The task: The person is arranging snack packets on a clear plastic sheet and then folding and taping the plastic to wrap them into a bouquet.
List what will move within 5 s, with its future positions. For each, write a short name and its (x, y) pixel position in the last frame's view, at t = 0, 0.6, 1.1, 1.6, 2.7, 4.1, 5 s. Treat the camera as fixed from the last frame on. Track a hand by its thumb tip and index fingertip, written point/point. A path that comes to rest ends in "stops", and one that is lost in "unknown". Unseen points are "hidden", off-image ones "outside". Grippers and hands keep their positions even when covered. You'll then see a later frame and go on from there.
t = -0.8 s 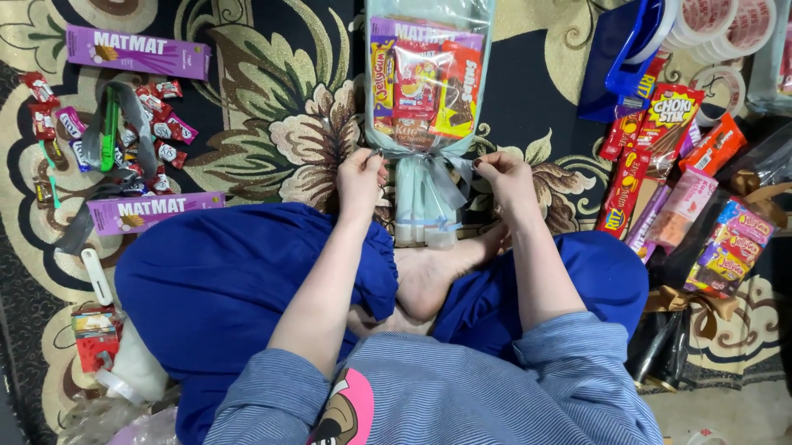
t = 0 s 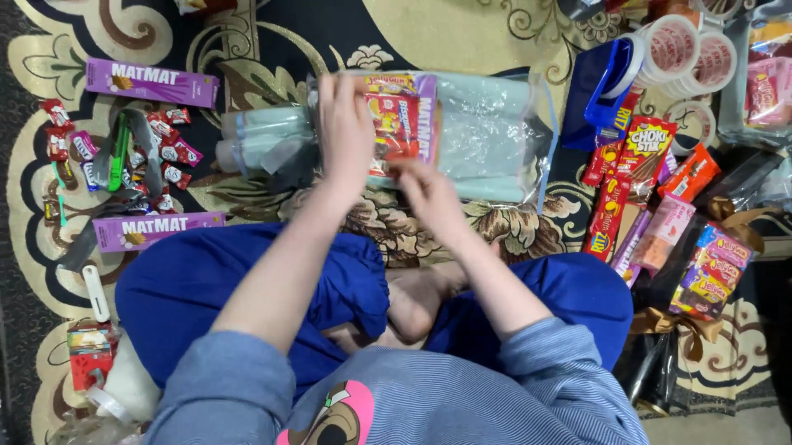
snack bouquet wrapped in clear plastic: (394, 130) (389, 115) (431, 154) (431, 166) (431, 168) (439, 152) (439, 152)
loose grey ribbon: (142, 146) (142, 146) (142, 146) (142, 146) (142, 146) (130, 173) (436, 420)
left hand: (358, 99)/(363, 93) (386, 168)/(358, 157) (373, 154)/(375, 149) (382, 194)/(371, 178) (371, 190)/(368, 177) (117, 176)/(129, 153) (444, 411)/(450, 395)
right hand: (407, 181)/(391, 164) (454, 104)/(455, 97) (464, 211)/(461, 200) (468, 214)/(468, 190) (464, 221)/(465, 200) (507, 226)/(505, 206) (443, 398)/(442, 380)

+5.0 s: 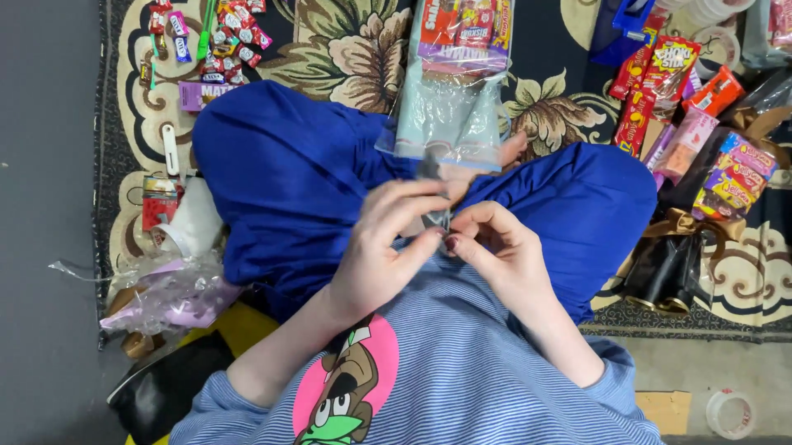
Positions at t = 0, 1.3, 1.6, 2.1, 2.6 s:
loose grey ribbon: (436, 204) (462, 203) (451, 206) (458, 222) (472, 187)
left hand: (445, 226)/(452, 203) (456, 232)/(463, 234) (454, 227)/(460, 232) (455, 228)/(458, 236) (462, 189)/(471, 181)
right hand: (448, 242)/(448, 225) (467, 241)/(466, 237) (469, 230)/(468, 231) (471, 232)/(471, 242) (482, 205)/(477, 188)

